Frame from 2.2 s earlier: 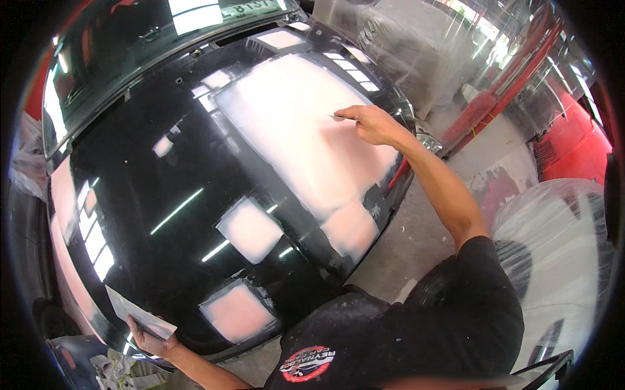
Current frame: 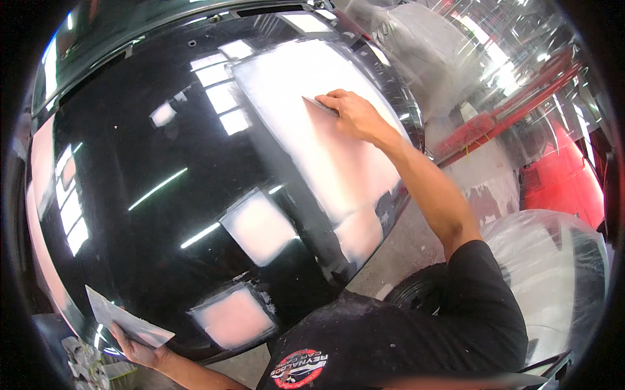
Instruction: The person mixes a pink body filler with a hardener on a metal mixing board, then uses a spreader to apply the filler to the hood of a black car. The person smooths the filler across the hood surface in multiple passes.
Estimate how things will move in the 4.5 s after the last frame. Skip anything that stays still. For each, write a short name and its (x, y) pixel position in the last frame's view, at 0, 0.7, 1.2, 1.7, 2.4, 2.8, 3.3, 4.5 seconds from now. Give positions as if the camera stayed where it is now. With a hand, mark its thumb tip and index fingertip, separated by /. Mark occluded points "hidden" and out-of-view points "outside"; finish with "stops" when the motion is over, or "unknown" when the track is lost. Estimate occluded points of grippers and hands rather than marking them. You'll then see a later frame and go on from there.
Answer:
metal mixing board: (125, 319) (120, 319) (117, 322) (117, 320) (117, 324) (110, 323) (106, 314) (99, 313)
metal filler spreader: (321, 105) (324, 109) (362, 229) (320, 94) (376, 163) (346, 107) (388, 215) (327, 131)
left hand: (115, 329)/(107, 315) (108, 326)/(104, 308) (108, 328)/(104, 315) (109, 328)/(103, 311) (108, 330)/(99, 317) (103, 329)/(98, 310) (98, 319)/(96, 301) (94, 322)/(90, 301)
right hand: (341, 119)/(321, 99) (346, 120)/(319, 104) (372, 251)/(349, 221) (339, 103)/(317, 91) (392, 182)/(365, 154) (368, 121)/(343, 100) (403, 225)/(381, 202) (347, 141)/(324, 124)

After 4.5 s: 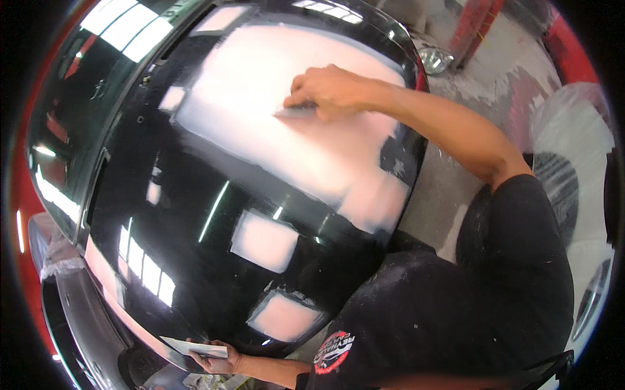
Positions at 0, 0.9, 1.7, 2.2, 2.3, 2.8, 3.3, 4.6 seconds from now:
metal mixing board: (193, 348) (193, 347) (222, 306) (247, 308) (253, 311) (250, 309) (267, 297) (274, 302)
metal filler spreader: (296, 112) (293, 73) (341, 257) (278, 74) (269, 82) (363, 184) (381, 183) (398, 167)
left hand: (191, 356)/(184, 342) (189, 354)/(181, 339) (210, 327)/(205, 308) (222, 327)/(214, 311) (228, 327)/(219, 313) (227, 322)/(221, 309) (246, 309)/(238, 290) (251, 310)/(241, 294)
right hand: (321, 110)/(290, 107) (318, 76)/(294, 72) (361, 274)/(336, 271) (288, 82)/(260, 76) (285, 86)/(257, 80) (378, 205)/(345, 196) (406, 208)/(360, 191) (407, 191)/(383, 180)

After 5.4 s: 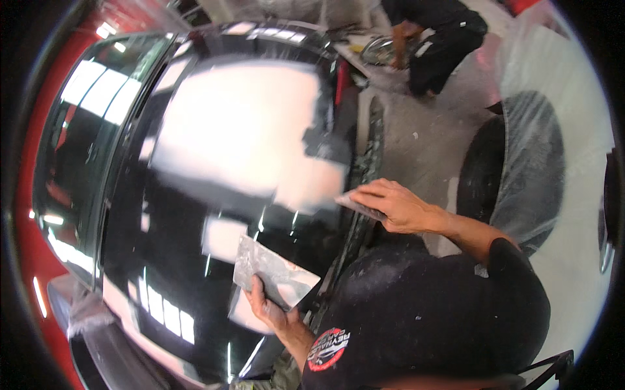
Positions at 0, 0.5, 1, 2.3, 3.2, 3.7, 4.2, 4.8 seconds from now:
metal mixing board: (273, 273) (343, 199) (418, 129) (435, 95) (418, 56) (426, 69) (388, 102) (400, 110)
metal filler spreader: (361, 206) (397, 171) (464, 131) (453, 126) (446, 87) (452, 72) (458, 102) (440, 102)
left hand: (253, 278)/(246, 265) (328, 204)/(318, 186) (410, 124)/(402, 114) (435, 91)/(402, 73) (417, 64)/(393, 52) (434, 82)/(417, 69) (386, 100)/(393, 92) (424, 117)/(426, 109)
right hand: (378, 223)/(351, 204) (412, 174)/(395, 161) (458, 131)/(441, 118) (457, 131)/(448, 131) (451, 109)/(447, 88) (452, 88)/(452, 66) (467, 117)/(465, 105) (454, 114)/(446, 104)

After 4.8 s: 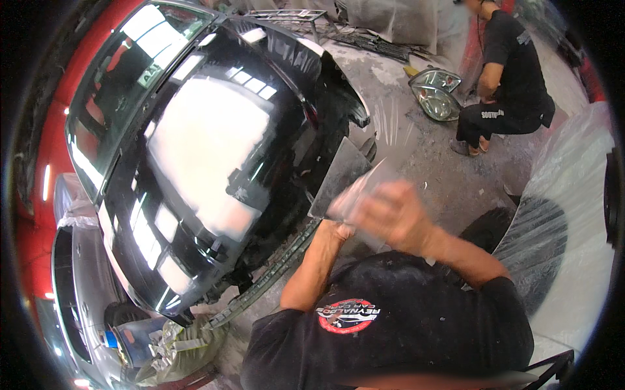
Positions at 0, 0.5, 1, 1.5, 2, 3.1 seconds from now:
metal mixing board: (339, 178) (361, 205) (383, 203) (354, 167) (371, 192) (336, 171)
metal filler spreader: (363, 195) (415, 142) (401, 201) (451, 171) (427, 173) (439, 179)
left hand: (367, 194)/(368, 188) (360, 187)/(367, 194) (387, 168)/(393, 174) (350, 164)/(354, 155) (363, 188)/(363, 177) (322, 165)/(318, 151)
right hand: (382, 213)/(363, 202) (423, 132)/(421, 121) (400, 187)/(406, 165) (464, 175)/(455, 168) (423, 193)/(409, 168) (430, 192)/(429, 176)

